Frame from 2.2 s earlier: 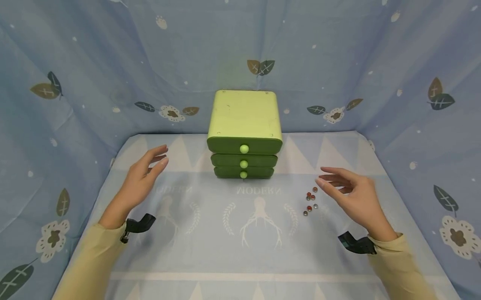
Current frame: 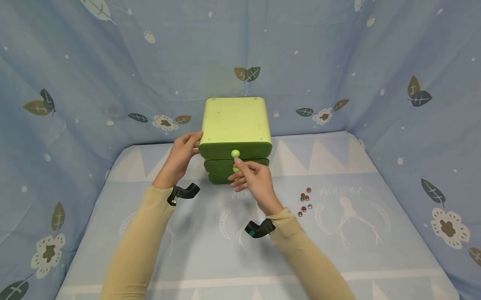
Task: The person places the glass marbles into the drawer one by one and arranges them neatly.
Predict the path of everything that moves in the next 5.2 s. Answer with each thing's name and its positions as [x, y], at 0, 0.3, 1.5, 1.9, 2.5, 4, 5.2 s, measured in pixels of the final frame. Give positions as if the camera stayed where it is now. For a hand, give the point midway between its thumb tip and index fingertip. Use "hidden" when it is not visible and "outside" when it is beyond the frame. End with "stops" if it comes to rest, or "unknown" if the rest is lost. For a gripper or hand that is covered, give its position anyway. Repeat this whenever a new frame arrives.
green plastic drawer with round knob: [235, 151] [235, 151] [236, 150] [236, 152] [236, 157] [237, 163] [236, 170]
right hand: [232, 163] [230, 160] [227, 156] [228, 157] [228, 163] [229, 180] [228, 194]

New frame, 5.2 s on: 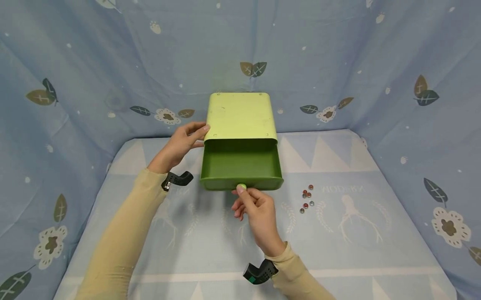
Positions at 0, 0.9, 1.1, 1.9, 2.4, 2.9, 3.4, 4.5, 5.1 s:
right hand: [233, 190] [234, 201] [234, 203] [233, 208] [233, 208] [233, 208] [231, 216] [258, 226] [283, 216]

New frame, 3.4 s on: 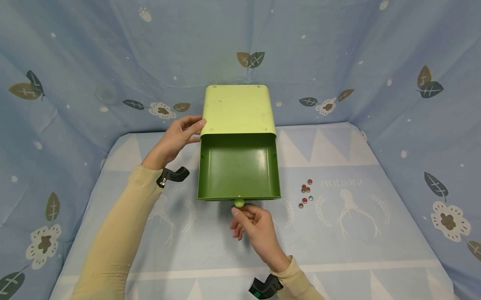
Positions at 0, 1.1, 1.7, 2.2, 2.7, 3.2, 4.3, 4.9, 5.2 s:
right hand: [228, 213] [256, 223] [281, 212] [294, 207] [301, 205] [300, 206] [297, 206] [297, 203] [297, 199]

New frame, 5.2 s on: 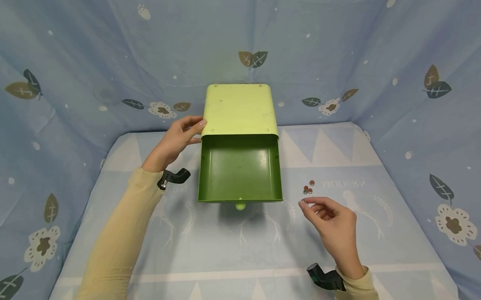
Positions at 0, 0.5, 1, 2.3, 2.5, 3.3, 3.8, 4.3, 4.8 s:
red-amber glass marble: [302, 201] [300, 193] [288, 183] [257, 149] [254, 145] [243, 138] [236, 141] [227, 149] [226, 152]
right hand: [300, 202] [298, 195] [286, 186] [254, 152] [252, 148] [242, 141] [235, 143] [226, 150] [225, 154]

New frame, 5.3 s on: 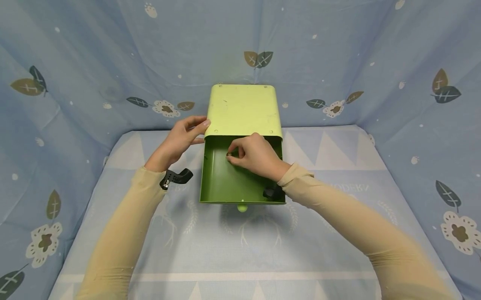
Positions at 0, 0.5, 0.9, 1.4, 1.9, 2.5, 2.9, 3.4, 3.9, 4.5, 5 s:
red-amber glass marble: [228, 155] [228, 157] [226, 161] [215, 199] stops
right hand: [226, 156] [225, 158] [226, 156] [225, 154] [232, 133] [271, 129] [295, 143] [316, 159] [323, 167] [322, 176] [320, 189]

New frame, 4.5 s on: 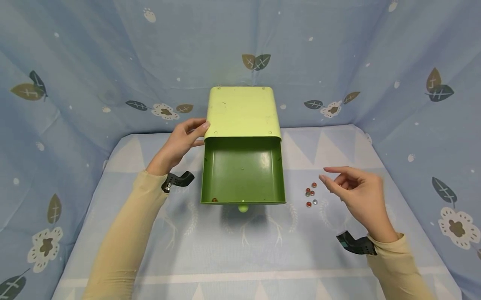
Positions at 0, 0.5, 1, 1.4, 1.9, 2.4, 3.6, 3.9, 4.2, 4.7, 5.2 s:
clear bluish glass marble: [315, 202] [315, 202] [315, 202] [315, 202] [315, 201] [316, 200] [315, 198] [315, 197] [316, 194] [318, 189] [317, 183]
right hand: [321, 175] [319, 188] [317, 199] [315, 200] [314, 202] [314, 203] [315, 201] [314, 200] [314, 198] [318, 194] [317, 186]

